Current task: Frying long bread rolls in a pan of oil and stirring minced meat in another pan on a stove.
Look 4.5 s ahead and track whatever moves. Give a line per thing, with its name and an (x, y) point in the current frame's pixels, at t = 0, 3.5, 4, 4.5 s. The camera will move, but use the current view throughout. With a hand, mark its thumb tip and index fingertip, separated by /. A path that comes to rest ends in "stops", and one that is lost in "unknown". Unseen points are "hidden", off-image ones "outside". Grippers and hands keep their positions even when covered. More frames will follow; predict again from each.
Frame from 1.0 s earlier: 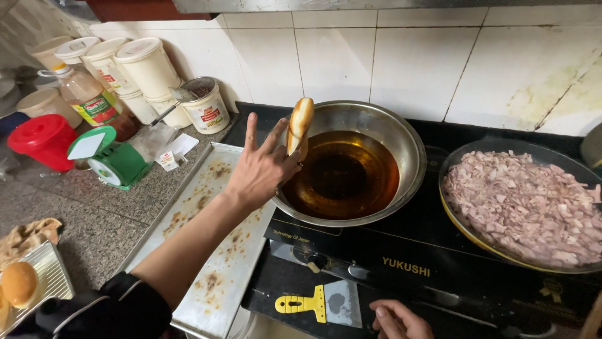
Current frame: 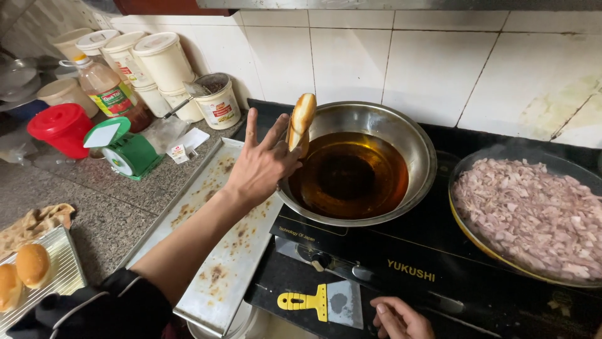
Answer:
long golden bread roll: (301, 121) outside stops
pair of wooden chopsticks: hidden outside outside (55, 322)
left hand: (299, 167)/(304, 145) outside outside outside/(57, 328)

